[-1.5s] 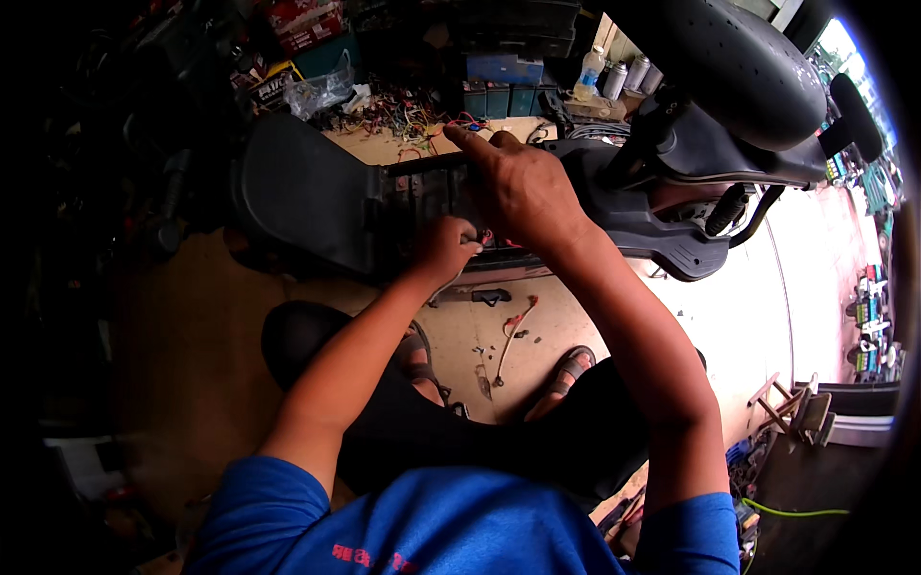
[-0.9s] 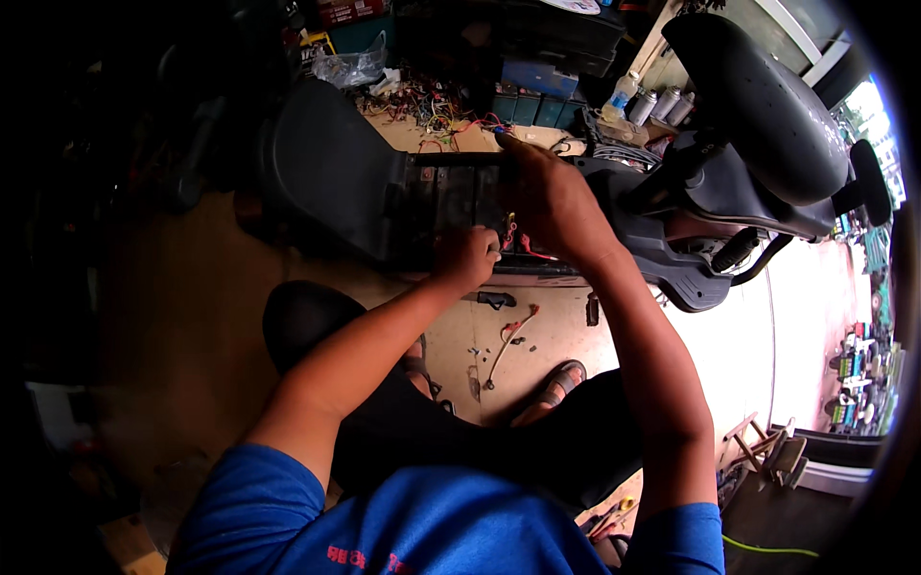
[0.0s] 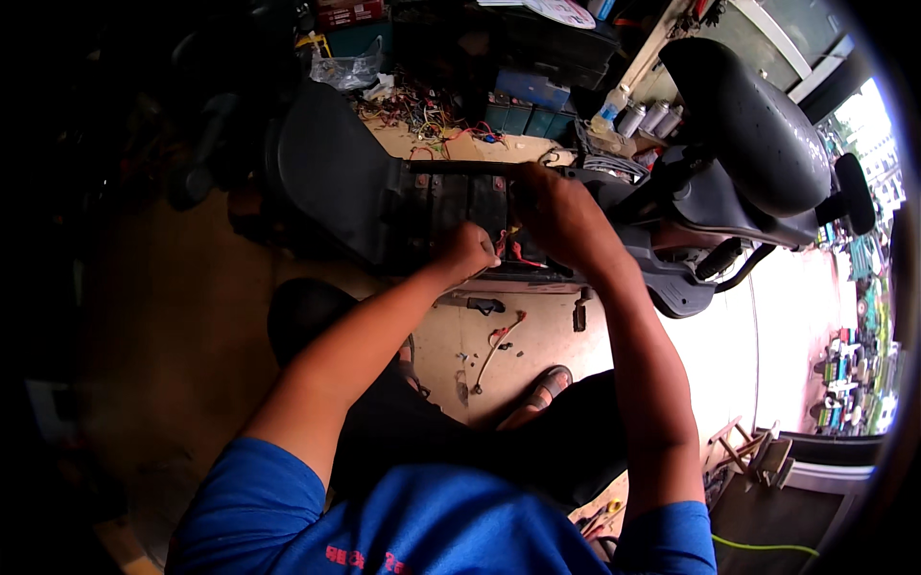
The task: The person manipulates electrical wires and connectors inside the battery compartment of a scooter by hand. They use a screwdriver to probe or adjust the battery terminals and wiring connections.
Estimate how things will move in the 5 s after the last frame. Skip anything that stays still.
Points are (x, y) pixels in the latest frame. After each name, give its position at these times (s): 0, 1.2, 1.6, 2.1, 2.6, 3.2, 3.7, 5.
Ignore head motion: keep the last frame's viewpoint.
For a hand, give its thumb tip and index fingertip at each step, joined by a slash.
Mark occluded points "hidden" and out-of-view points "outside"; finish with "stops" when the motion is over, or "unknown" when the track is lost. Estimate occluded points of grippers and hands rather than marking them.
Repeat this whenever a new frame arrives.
screwdriver with red and black handle and yellow collar: (515, 221) (521, 179) (521, 170) (535, 226) (490, 276) (504, 264) (552, 288) (515, 293)
left hand: (497, 266)/(489, 259) (494, 262)/(480, 246) (490, 262)/(478, 247) (445, 264)/(441, 270) (465, 302)/(460, 295) (467, 282)/(460, 295) (454, 254)/(445, 253) (453, 251)/(441, 254)
right hand: (515, 196)/(517, 179) (497, 145)/(503, 166) (498, 144)/(501, 166) (522, 229)/(526, 228) (483, 275)/(486, 273) (497, 271)/(492, 262) (537, 278)/(528, 268) (482, 282)/(479, 273)

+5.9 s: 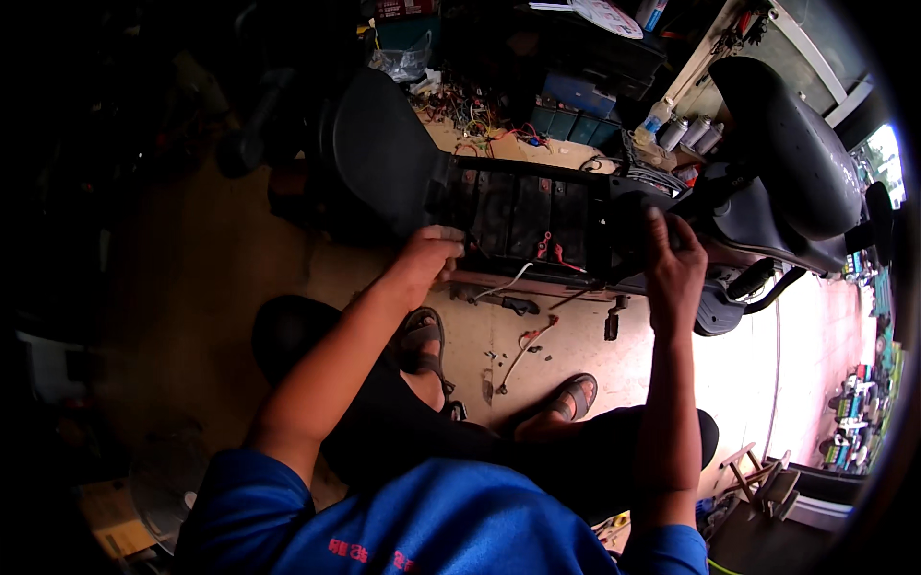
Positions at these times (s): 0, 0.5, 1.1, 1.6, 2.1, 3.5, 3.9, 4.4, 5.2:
screwdriver with red and black handle and yellow collar: (622, 270) (586, 261) (592, 259) (591, 255) (591, 260) (585, 256) (580, 258) (578, 265) (531, 260)
left hand: (460, 246)/(464, 237) (478, 217)/(488, 216) (481, 210)/(484, 203) (485, 207)/(490, 201) (486, 208)/(490, 203) (453, 244)/(453, 230) (479, 235)/(479, 241) (474, 228)/(475, 233) (473, 227)/(472, 233)
right hand: (649, 212)/(638, 221) (654, 246)/(629, 247) (649, 257)/(632, 253) (644, 258)/(630, 255) (622, 272)/(621, 272) (619, 265)/(627, 256) (612, 265)/(620, 256) (599, 271)/(612, 263) (535, 275)/(547, 264)

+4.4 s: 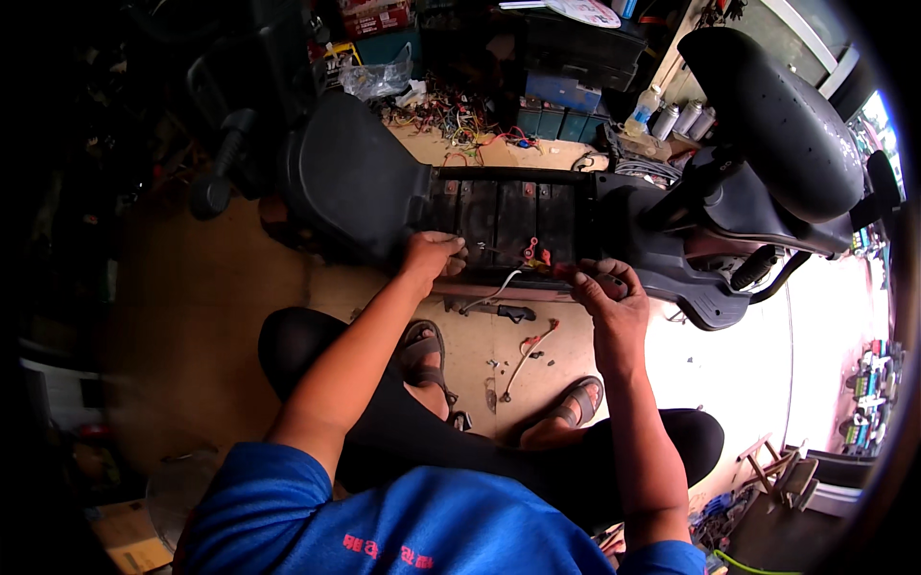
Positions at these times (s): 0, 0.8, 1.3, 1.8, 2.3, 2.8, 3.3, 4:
screwdriver with red and black handle and yellow collar: (560, 270) (510, 269) (470, 297) (465, 305) (462, 306) (468, 276) (453, 225) (444, 210)
right hand: (582, 276)/(596, 266) (515, 285)/(526, 273) (481, 340)/(468, 324) (468, 357)/(457, 344) (457, 360)/(454, 345) (480, 300)/(474, 283) (454, 208)/(461, 196) (444, 202)/(440, 179)

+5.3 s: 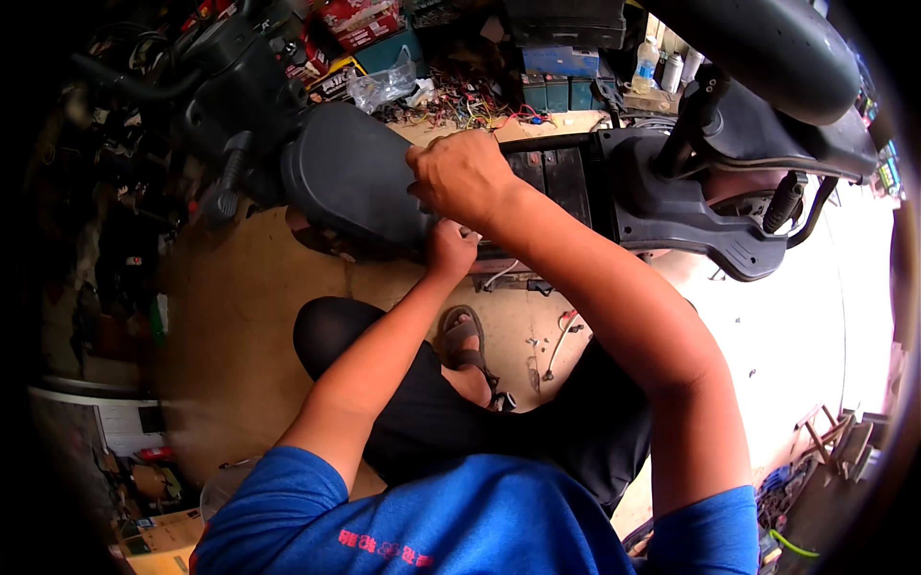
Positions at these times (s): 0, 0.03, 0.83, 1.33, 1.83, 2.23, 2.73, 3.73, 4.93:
right hand: (423, 189)/(425, 166) (417, 187)/(420, 162) (429, 200)/(420, 158) (428, 183)/(431, 151) (436, 177)/(430, 165) (440, 189)/(435, 162) (423, 193)/(430, 166) (423, 200)/(419, 168) (419, 189)/(409, 150)

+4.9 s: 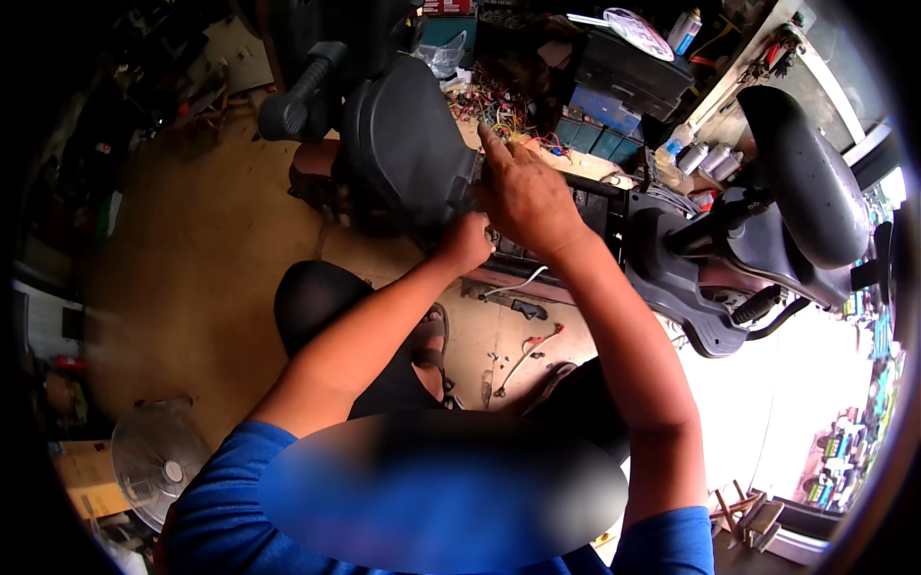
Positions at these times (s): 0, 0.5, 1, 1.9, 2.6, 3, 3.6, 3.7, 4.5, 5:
screwdriver with red and black handle and yellow collar: (484, 181) (492, 179) (487, 185) hidden (504, 171) (501, 175) (504, 173) (505, 177) (520, 171) (543, 248)
left hand: (491, 243)/(490, 233) (494, 244)/(492, 235) (492, 240)/(493, 232) (531, 189)/(524, 170) (481, 240)/(483, 233) (490, 252)/(484, 236) (502, 234)/(504, 207) (508, 233)/(509, 203) (491, 245)/(493, 230) (484, 150)/(486, 140)
right hand: (480, 186)/(487, 144) (486, 184)/(491, 143) (475, 191)/(481, 150) (481, 163)/(502, 143) (483, 154)/(477, 146) (474, 171)/(456, 167) (484, 156)/(475, 148) (491, 152)/(484, 140) (498, 158)/(495, 164) (530, 283)/(540, 274)

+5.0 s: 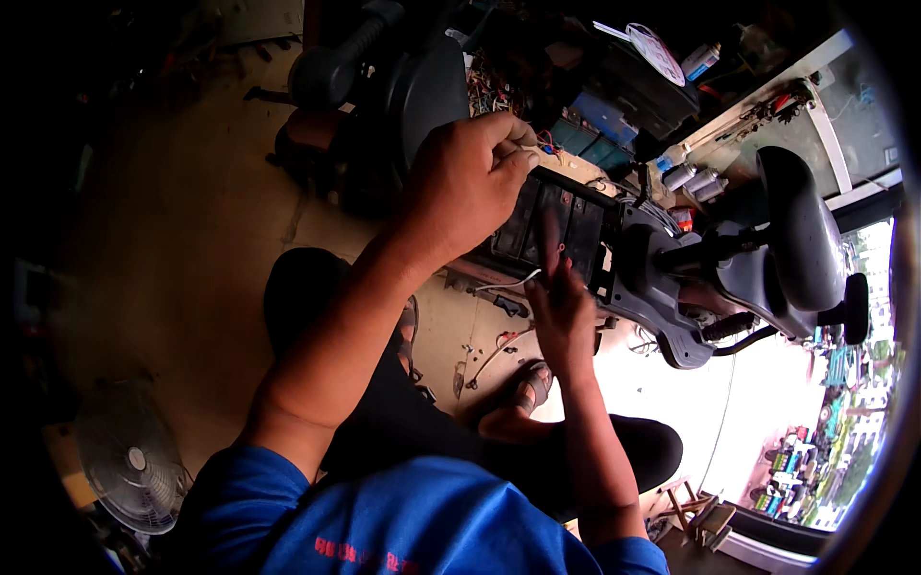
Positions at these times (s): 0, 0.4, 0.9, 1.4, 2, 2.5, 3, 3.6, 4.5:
screwdriver with red and black handle and yellow collar: (551, 256) (551, 240) (523, 262) (553, 246) (607, 275) (616, 289) (613, 290) (603, 288) (516, 248)
left hand: (527, 156)/(527, 145) (527, 146)/(526, 141) (534, 146)/(535, 144) (507, 181)/(508, 173) (485, 226)/(488, 214) (477, 230)/(480, 221) (480, 232)/(483, 224) (482, 233)/(474, 228) (516, 145)/(506, 149)
right hand: (535, 289)/(544, 280) (548, 260)/(553, 267) (532, 258)/(537, 260) (559, 262)/(566, 267) (610, 294)/(617, 291) (619, 306)/(628, 308) (615, 311)/(628, 303) (607, 312)/(618, 304) (531, 272)/(529, 243)

